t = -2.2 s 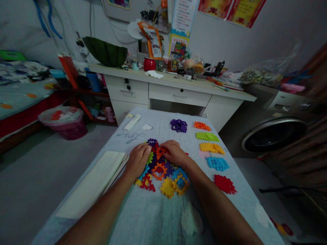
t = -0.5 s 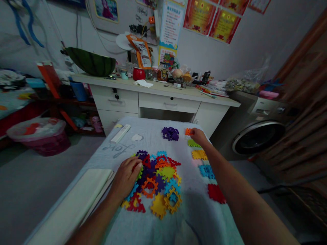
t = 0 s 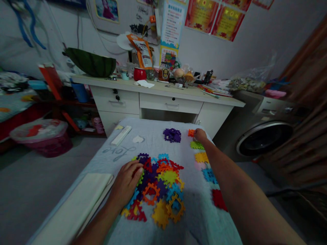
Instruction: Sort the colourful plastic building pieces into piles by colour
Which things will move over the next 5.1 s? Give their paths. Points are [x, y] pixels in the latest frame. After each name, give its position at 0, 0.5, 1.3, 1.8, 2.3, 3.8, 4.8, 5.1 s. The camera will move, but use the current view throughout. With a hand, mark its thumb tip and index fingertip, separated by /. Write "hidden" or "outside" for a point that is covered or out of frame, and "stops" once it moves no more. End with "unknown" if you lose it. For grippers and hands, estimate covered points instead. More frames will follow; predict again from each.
red triangular building piece: [176, 167] [176, 167] [175, 163] [176, 156] [177, 155] [235, 191] [223, 203] [225, 202]
left hand: [141, 169]/[143, 167] [141, 169]/[143, 167] [142, 171]/[143, 167] [142, 172]/[143, 168] [142, 172]/[143, 168] [145, 175]/[144, 169] stops
right hand: [195, 137]/[194, 135] [195, 133]/[194, 132] [177, 171]/[171, 163] [178, 164]/[172, 153] [182, 150]/[178, 147] [241, 202]/[238, 195] [221, 212]/[218, 193] [222, 207]/[218, 188]

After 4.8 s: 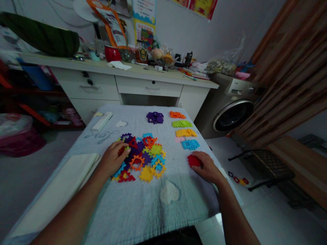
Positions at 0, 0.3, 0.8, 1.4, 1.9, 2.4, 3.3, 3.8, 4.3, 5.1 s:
lime green square building piece: [156, 150] [156, 150] [156, 149] [158, 146] [158, 150] [157, 150] [173, 124] [175, 123] hidden hidden
orange open-frame building piece: [150, 143] [150, 143] [150, 143] [150, 143] [150, 143] [150, 143] [150, 143] [150, 143] [150, 143] [161, 143]
right hand: [193, 166]/[191, 155] [193, 162]/[191, 151] [159, 153]/[157, 144] [164, 147]/[161, 145] [164, 156]/[160, 153] [162, 155]/[156, 151] [174, 126]/[173, 122] [162, 137]/[160, 134] [157, 143]/[152, 139] [168, 146]/[166, 143]

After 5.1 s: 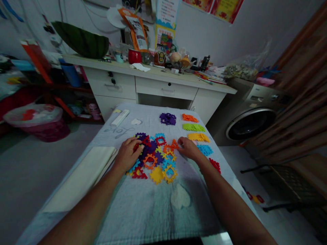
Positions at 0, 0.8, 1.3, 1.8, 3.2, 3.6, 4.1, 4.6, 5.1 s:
orange open-frame building piece: [174, 144] [196, 117] hidden hidden hidden hidden hidden hidden hidden
light blue building piece: [160, 136] [160, 136] [160, 136] [160, 136] [168, 133] [168, 141] [175, 141] [214, 145] [206, 149]
right hand: [180, 149]/[178, 145] [198, 122]/[197, 120] unknown

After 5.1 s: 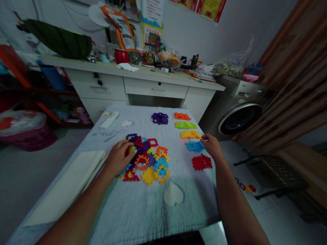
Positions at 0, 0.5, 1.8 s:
left hand: [136, 150]/[134, 146] [138, 153]/[136, 147] [163, 193]/[167, 172]
right hand: [201, 140]/[200, 139] [164, 152]/[162, 147] [169, 152]/[167, 143]

